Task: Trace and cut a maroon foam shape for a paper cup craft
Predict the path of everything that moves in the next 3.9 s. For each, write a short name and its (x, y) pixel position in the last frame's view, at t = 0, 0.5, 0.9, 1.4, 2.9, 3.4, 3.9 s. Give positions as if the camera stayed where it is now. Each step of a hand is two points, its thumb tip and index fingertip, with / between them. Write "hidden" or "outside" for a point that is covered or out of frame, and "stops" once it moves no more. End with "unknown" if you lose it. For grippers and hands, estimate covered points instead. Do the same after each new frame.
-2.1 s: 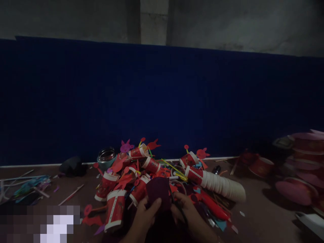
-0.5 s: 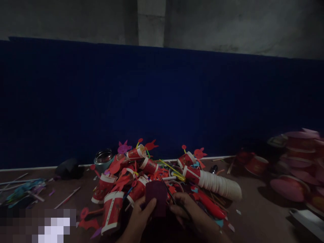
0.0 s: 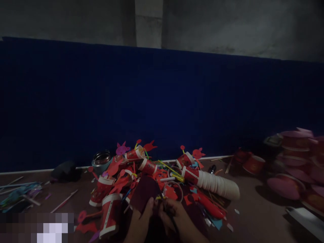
left hand: (152, 204)/(150, 200) (152, 202)/(151, 197) (153, 201)/(152, 197) (153, 201)/(153, 196) (153, 202)/(157, 213) (156, 203)/(161, 213) (157, 204)/(157, 219)
right hand: (156, 213)/(162, 217) (161, 214)/(163, 216) (157, 214)/(163, 215) (160, 209)/(164, 215) (151, 226)/(157, 222) (151, 219)/(158, 220) (155, 218)/(162, 222)

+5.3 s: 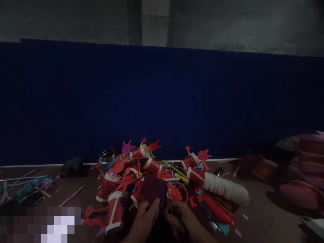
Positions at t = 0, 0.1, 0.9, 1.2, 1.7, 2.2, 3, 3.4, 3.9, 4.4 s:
left hand: (158, 199)/(154, 213) (158, 198)/(154, 209) (158, 198)/(152, 212) (158, 196)/(152, 209) (156, 199)/(155, 197) (160, 200)/(157, 197) (159, 200)/(156, 199) (160, 199)/(159, 196) (158, 199)/(155, 194) (158, 199)/(156, 195)
right hand: (163, 213)/(167, 218) (163, 212)/(167, 218) (164, 212)/(167, 217) (165, 212)/(168, 217) (164, 220)/(161, 221) (160, 216)/(162, 219) (163, 219)/(168, 219) (160, 211)/(164, 218) (164, 218)/(164, 216) (162, 217)/(165, 216)

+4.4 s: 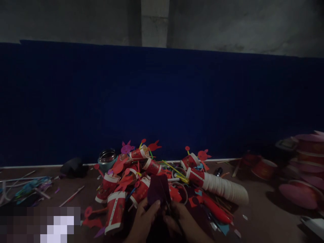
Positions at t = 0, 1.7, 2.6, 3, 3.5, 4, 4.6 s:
black-handled scissors: (169, 210) (172, 205) (176, 206) (176, 204) (172, 208) (172, 207) (176, 204)
maroon foam sheet piece: (159, 189) (162, 188) (168, 192) (168, 188) (166, 192) (167, 192) (168, 198)
left hand: (158, 200)/(155, 196) (158, 198)/(159, 198) (161, 200)/(161, 205) (160, 200)/(158, 193) (159, 200)/(161, 197) (158, 200)/(161, 198) (160, 200)/(162, 200)
right hand: (162, 218)/(165, 217) (167, 211)/(168, 215) (173, 221)/(166, 195) (170, 214)/(166, 201) (167, 218)/(160, 199) (165, 214)/(164, 196) (171, 219)/(165, 200)

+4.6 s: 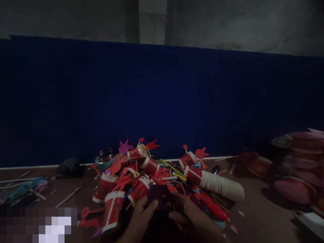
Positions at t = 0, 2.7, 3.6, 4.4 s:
black-handled scissors: (174, 202) (174, 200) (179, 197) (174, 199)
purple foam circle: (155, 195) (160, 211) (155, 196) (151, 206)
maroon foam circle: hidden (160, 211) (155, 197) (153, 207)
left hand: (158, 199)/(160, 199) (161, 217)/(164, 209) (153, 196)/(152, 198) (151, 203)/(153, 197)
right hand: (168, 217)/(163, 198) (167, 212)/(166, 186) (170, 200)/(169, 189) (181, 211)/(168, 193)

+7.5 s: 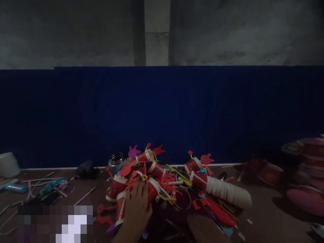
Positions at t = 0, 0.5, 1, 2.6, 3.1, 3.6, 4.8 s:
red paper cup with yellow and pink straws: (150, 192) (163, 199) (152, 202) (157, 203) (155, 213) (158, 220) hidden
left hand: (146, 202)/(148, 185) (162, 211)/(149, 190) (154, 198)/(154, 187) (150, 194)/(154, 187) (153, 191)/(157, 193) (152, 193)/(157, 199) (168, 208)/(178, 187)

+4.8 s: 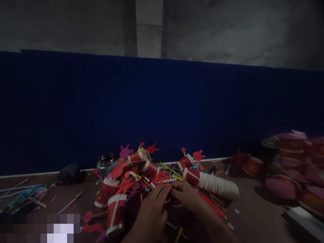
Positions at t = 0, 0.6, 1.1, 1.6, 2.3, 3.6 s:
purple foam circle: hidden hidden hidden (172, 187) (166, 191) (154, 182)
left hand: (163, 208)/(173, 186) (171, 215)/(175, 208) (158, 226)/(163, 228) (153, 179)/(159, 184) (166, 192)/(166, 189) (155, 183)/(155, 178)
right hand: (166, 189)/(166, 198) (175, 197)/(174, 193) (177, 189)/(175, 191) (173, 184)/(168, 180) (167, 183)/(163, 181) (173, 221)/(169, 213)

